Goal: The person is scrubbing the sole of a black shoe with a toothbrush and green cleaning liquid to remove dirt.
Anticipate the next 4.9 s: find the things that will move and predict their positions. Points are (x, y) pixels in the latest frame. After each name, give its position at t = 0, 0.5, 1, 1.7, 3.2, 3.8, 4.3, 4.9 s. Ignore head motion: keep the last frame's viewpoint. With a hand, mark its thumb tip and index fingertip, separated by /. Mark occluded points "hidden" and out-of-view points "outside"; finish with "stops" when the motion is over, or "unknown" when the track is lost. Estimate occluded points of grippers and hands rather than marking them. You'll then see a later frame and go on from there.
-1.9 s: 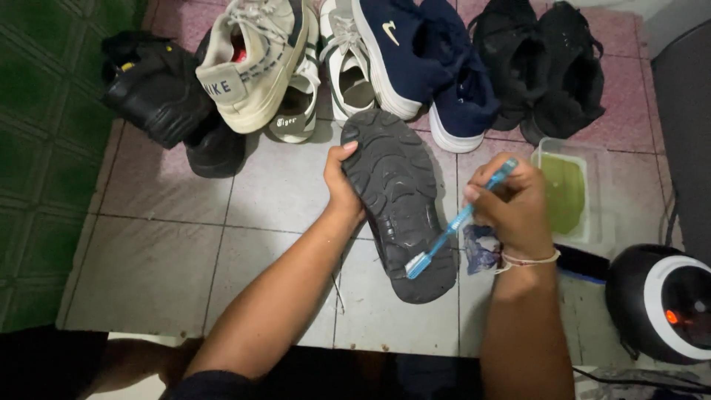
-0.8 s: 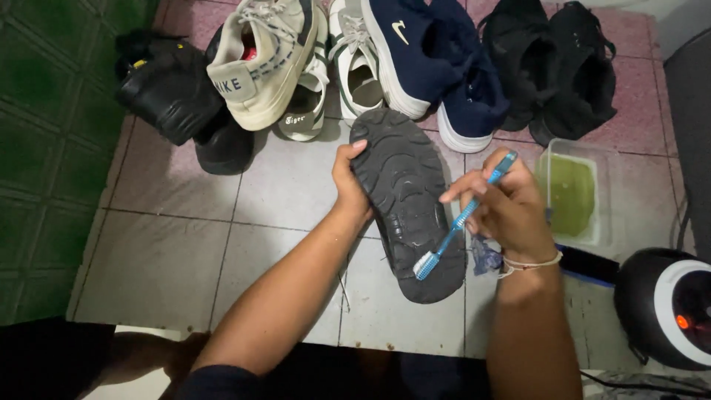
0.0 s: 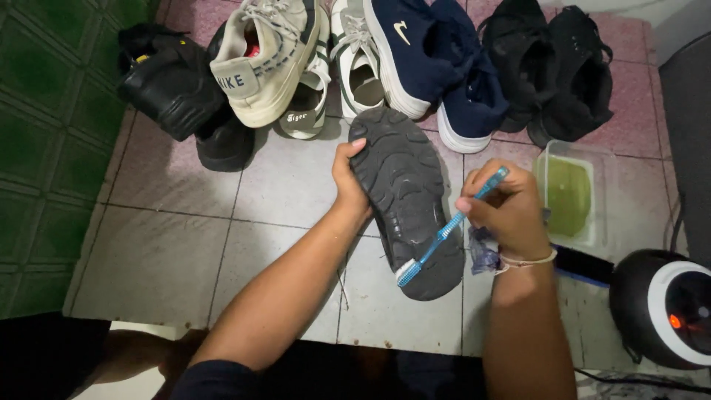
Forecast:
blue toothbrush: (453, 224) (492, 206) (493, 211) (482, 185) (483, 173) (468, 180) (476, 175) (482, 175)
right hand: (453, 204)/(474, 196) (505, 169)/(518, 174) (502, 177)/(515, 173) (512, 147)/(522, 151) (517, 143)/(526, 147) (494, 155)/(509, 155) (504, 144)/(516, 149) (509, 145)/(523, 154)

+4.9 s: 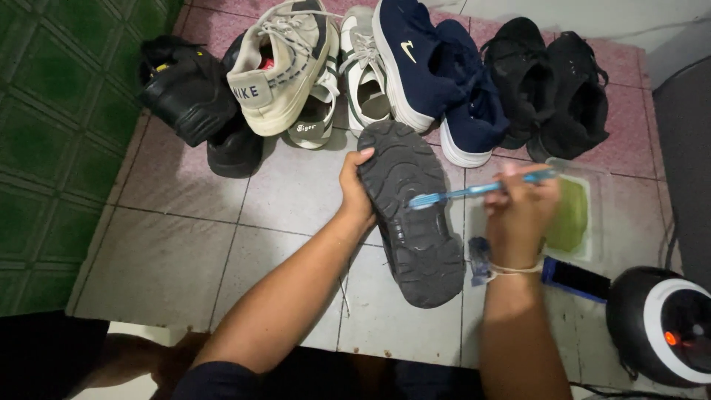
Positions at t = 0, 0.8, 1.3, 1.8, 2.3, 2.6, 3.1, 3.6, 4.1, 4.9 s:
blue toothbrush: (483, 189) (476, 196) (476, 197) (491, 204) (474, 206) (472, 199) (465, 197) (464, 197) (499, 193) (482, 191)
right hand: (509, 161)/(522, 171) (502, 163)/(513, 169) (499, 166)/(511, 176) (516, 171)/(531, 180) (488, 176)/(504, 183) (492, 172)/(502, 179) (485, 169)/(497, 177) (485, 171)/(497, 177) (522, 170)/(542, 177) (509, 167)/(521, 173)

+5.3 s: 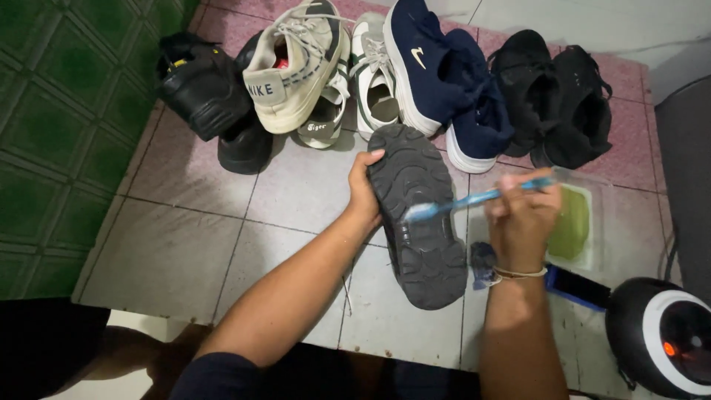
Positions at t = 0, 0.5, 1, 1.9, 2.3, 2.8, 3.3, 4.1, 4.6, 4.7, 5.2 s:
blue toothbrush: (480, 198) (478, 189) (481, 185) (473, 184) (492, 185) (485, 186) (480, 193) (504, 193) (512, 189) (513, 192) (509, 187)
right hand: (508, 174)/(519, 179) (505, 168)/(515, 176) (507, 168)/(519, 174) (499, 167)/(511, 173) (526, 164)/(536, 172) (519, 167)/(529, 172) (510, 167)/(517, 171) (541, 166)/(546, 170) (556, 170)/(564, 173) (553, 168)/(561, 172) (548, 169)/(554, 174)

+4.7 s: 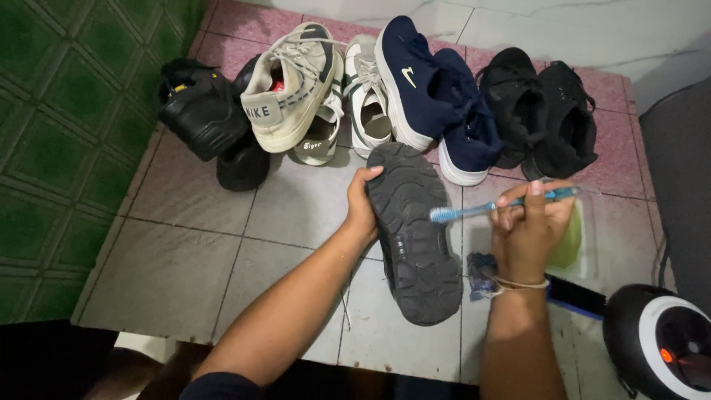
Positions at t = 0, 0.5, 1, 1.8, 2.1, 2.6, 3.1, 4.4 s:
blue toothbrush: (504, 204) (501, 199) (500, 203) (479, 207) (469, 208) (480, 207) (487, 211) (487, 224)
right hand: (541, 180)/(549, 184) (538, 181)/(543, 186) (534, 180)/(542, 183) (508, 182)/(518, 182) (496, 185)/(506, 186) (508, 180)/(517, 180) (510, 181)/(514, 183) (503, 186)/(507, 188)

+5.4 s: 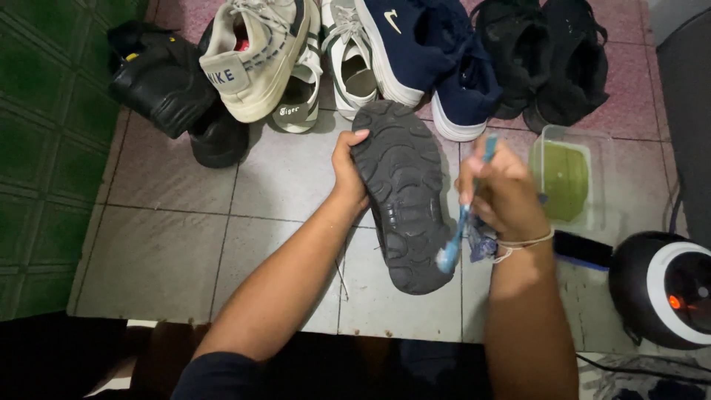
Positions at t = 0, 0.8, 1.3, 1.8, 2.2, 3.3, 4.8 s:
blue toothbrush: (468, 203) (467, 203) (485, 180) (491, 180) (488, 187) (468, 200) (446, 208)
right hand: (472, 158)/(477, 152) (473, 160)/(481, 155) (498, 137)/(506, 133) (507, 136)/(516, 134) (497, 145)/(504, 140) (478, 165)/(492, 159) (448, 172)/(465, 173)

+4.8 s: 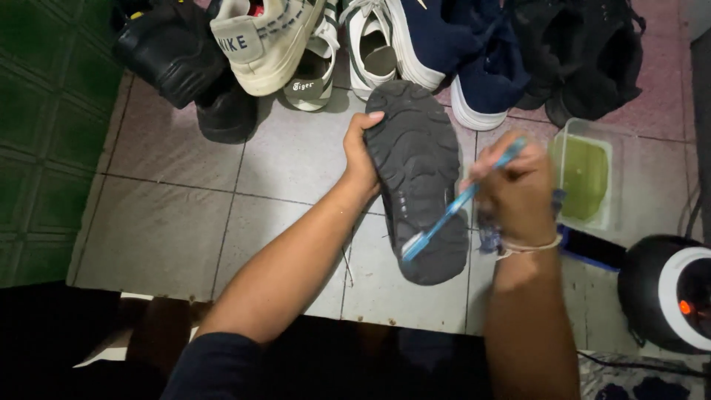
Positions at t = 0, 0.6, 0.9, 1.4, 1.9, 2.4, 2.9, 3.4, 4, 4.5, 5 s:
blue toothbrush: (464, 199) (481, 204) (485, 210) (488, 203) (487, 195) (513, 188) (508, 176) (470, 191) (489, 185) (504, 180) (490, 189)
right hand: (470, 161)/(488, 164) (482, 171)/(502, 166) (487, 177)/(508, 175) (492, 162)/(502, 157) (498, 153)/(510, 152) (531, 148)/(547, 147) (531, 134)/(543, 138) (484, 154)/(500, 154) (509, 144)/(520, 142) (522, 139)/(536, 137) (507, 151)/(523, 149)

